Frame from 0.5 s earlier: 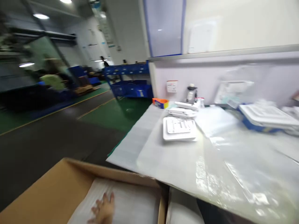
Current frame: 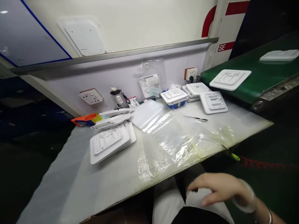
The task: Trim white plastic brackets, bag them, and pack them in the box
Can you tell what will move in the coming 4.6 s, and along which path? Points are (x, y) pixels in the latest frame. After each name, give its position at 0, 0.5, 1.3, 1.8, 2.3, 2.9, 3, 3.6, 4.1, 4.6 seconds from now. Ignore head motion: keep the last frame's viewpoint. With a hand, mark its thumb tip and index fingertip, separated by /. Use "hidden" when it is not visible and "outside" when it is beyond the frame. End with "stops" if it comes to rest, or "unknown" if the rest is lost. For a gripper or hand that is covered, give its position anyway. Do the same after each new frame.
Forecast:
white plastic bracket: (230, 79) (230, 77) (164, 143) (158, 142) (158, 144) (158, 148) (158, 148) (159, 147) (161, 149) (160, 151)
white plastic bracket: (214, 102) (214, 102) (214, 102) (216, 101) (207, 114) (192, 134) (192, 135) (193, 136) (193, 137) (196, 138)
right hand: (204, 210)/(188, 193) (225, 86)/(225, 83) (181, 128)/(178, 119) (202, 103)/(213, 98) unknown

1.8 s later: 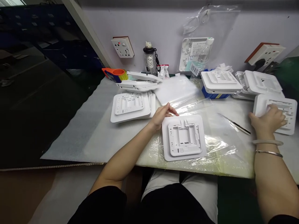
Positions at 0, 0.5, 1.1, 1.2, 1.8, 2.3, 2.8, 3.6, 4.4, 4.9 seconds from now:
white plastic bracket: (184, 138) (181, 136) (177, 138) (177, 137) (178, 138) (179, 140) (177, 141) stops
white plastic bracket: (277, 113) (251, 125) (218, 139) (217, 139) (217, 140) (215, 140) (215, 141) (218, 142) (232, 144) hidden
left hand: (172, 101)/(175, 113) (174, 110)/(175, 116) (178, 123)/(177, 123) (177, 124)/(177, 120) (184, 139)/(188, 127) (171, 146)/(182, 125) (165, 147)/(181, 127) (173, 138)/(179, 124) unknown

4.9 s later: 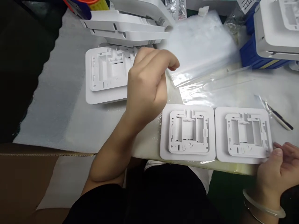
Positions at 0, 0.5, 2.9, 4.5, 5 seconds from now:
stack of white plastic brackets: (279, 30) (279, 30) (279, 30) (279, 30) (279, 36)
left hand: (158, 74)/(180, 76) (191, 108)/(199, 99) (188, 157)/(194, 145) unknown

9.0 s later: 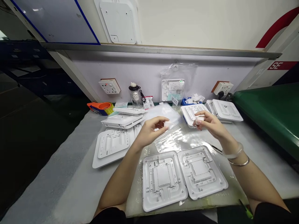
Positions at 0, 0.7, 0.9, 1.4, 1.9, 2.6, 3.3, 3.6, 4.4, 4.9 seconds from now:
small white wiping pad: (199, 120) (195, 128) (196, 127) (200, 123) (197, 130) (188, 147) (180, 156) (178, 123) hidden hidden
left hand: (169, 127)/(169, 121) (197, 124)/(195, 124) (198, 122)/(196, 121) (197, 115)/(196, 115) (196, 116)/(196, 116) (191, 154)/(186, 145) (152, 156)/(152, 156) (152, 157)/(152, 158) (152, 159)/(151, 162) (152, 159)/(152, 161)
right hand: (194, 122)/(193, 118) (194, 133)/(196, 131) (195, 133)/(197, 131) (198, 122)/(198, 122) (194, 120)/(195, 119) (189, 155)/(188, 146) (181, 159)/(180, 155) (176, 125)/(176, 119) (179, 76)/(188, 79) (180, 79)/(188, 84)

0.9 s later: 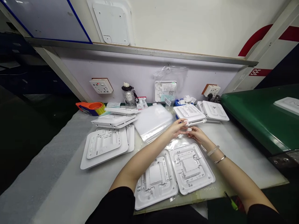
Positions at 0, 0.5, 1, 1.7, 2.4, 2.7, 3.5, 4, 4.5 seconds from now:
small white wiping pad: (188, 127) (192, 123) (188, 129) (178, 145) (172, 154) (170, 123) hidden hidden hidden
left hand: (189, 122)/(187, 122) (188, 115)/(188, 115) (188, 117)/(188, 117) (180, 151)/(177, 143) (144, 156)/(145, 156) (144, 157)/(145, 158) (144, 159)/(144, 162) stops
right hand: (187, 132)/(189, 131) (189, 122)/(189, 123) (186, 120)/(187, 120) (180, 153)/(178, 144) (172, 157)/(171, 153) (168, 125)/(168, 120) (171, 79)/(180, 82) (173, 82)/(180, 86) (164, 80)/(169, 82)

